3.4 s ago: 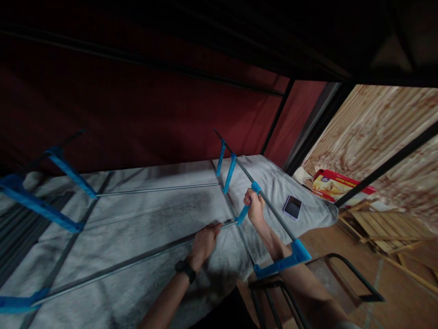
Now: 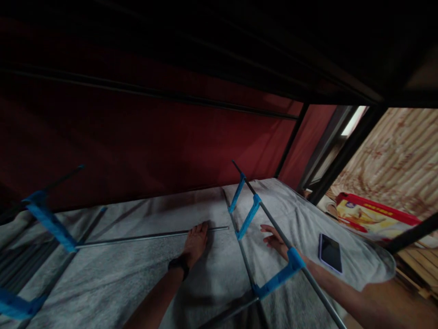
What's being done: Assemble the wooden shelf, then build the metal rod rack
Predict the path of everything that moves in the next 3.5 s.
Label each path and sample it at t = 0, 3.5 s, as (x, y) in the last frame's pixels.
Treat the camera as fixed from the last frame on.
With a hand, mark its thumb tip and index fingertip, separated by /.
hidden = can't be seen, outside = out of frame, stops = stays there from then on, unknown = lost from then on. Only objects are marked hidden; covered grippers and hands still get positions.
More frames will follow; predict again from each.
rack side frame with blue connectors: (274, 224) (277, 232)
long gray metal rod: (154, 237) (138, 229)
left hand: (204, 238)/(208, 226) (211, 221)/(219, 215)
right hand: (268, 242)/(263, 229) (220, 207)/(220, 211)

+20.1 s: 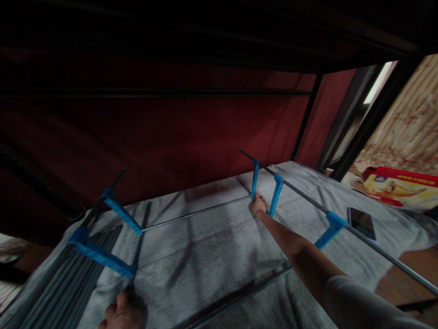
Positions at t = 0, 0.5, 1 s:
rack side frame with blue connectors: (103, 257) (108, 255) (113, 253)

